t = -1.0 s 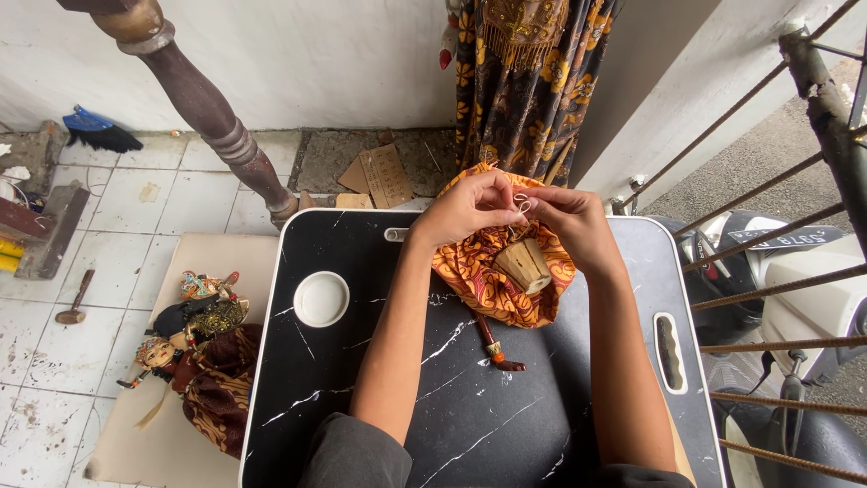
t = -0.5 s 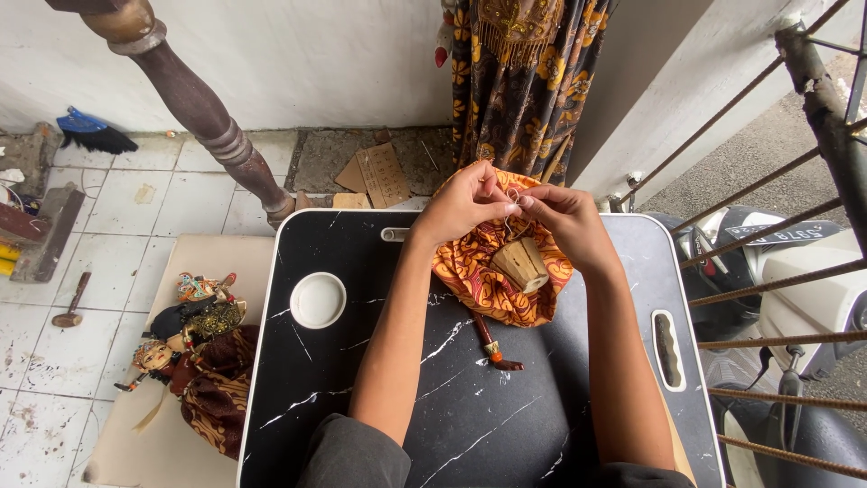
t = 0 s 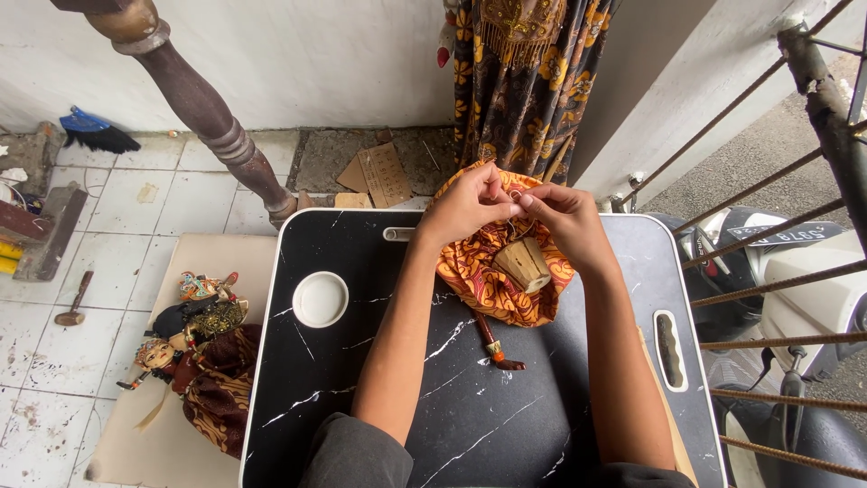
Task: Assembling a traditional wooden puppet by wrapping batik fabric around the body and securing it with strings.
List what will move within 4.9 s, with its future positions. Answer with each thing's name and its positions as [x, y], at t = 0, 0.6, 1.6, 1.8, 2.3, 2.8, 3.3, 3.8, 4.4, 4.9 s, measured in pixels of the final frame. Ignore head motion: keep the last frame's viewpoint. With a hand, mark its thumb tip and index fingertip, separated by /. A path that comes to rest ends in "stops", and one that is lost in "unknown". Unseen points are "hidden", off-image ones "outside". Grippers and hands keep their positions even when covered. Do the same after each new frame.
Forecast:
white string: [516, 201] [524, 204] [520, 202] [518, 204] [520, 202] [524, 210] [528, 216] [519, 218] stops
left hand: [514, 210]/[496, 195] [521, 214]/[524, 207] [518, 216]/[504, 200] [517, 211]/[499, 196] [515, 213]/[502, 195] [522, 217]/[524, 207] [528, 221]/[528, 199] [515, 215]/[513, 193] [511, 200]/[523, 197] [512, 205]/[515, 215]
right hand: [516, 197]/[513, 199] [527, 195]/[522, 198] [524, 202]/[522, 197] [523, 203]/[519, 196] [523, 196]/[518, 193] [529, 203]/[526, 198] [535, 210]/[531, 207] [529, 221]/[526, 220] stops

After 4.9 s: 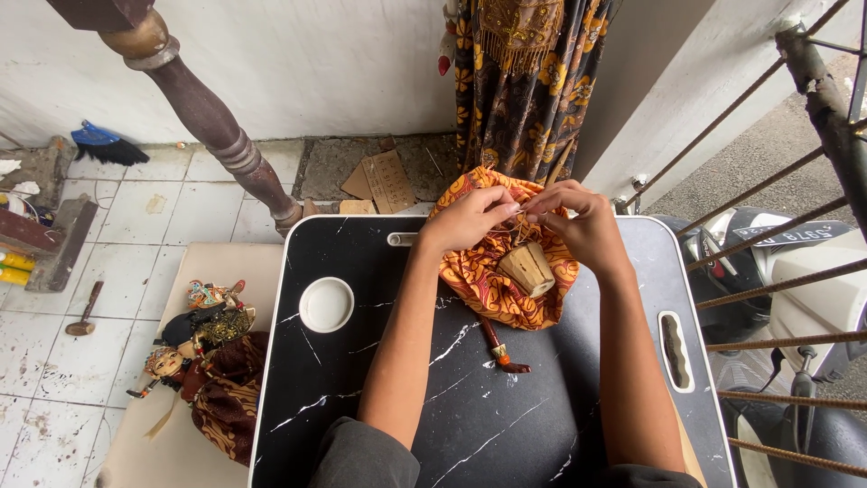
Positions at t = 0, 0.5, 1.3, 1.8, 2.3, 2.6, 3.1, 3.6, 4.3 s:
white string: [520, 214] [524, 214] [525, 247] [542, 233] [539, 245] [541, 251] [544, 251] [518, 279] [518, 279]
wooden puppet body: [527, 270] [527, 270] [527, 270] [527, 270] [527, 270] [527, 270] [527, 270] [540, 281] [546, 280]
left hand: [512, 207]/[516, 218] [515, 201]/[516, 213] [503, 259]/[495, 273] [530, 237]/[530, 253] [531, 252]/[528, 264] [531, 257]/[525, 271] [542, 263]/[542, 266] [495, 196]/[483, 167] [510, 214]/[498, 201]
right hand: [529, 217]/[529, 217] [533, 213]/[534, 217] [550, 235]/[557, 238] [553, 212]/[557, 223] [543, 233]/[548, 243] [548, 237]/[555, 247] [541, 238]/[539, 242] [539, 287]/[548, 265] [524, 287]/[540, 245]

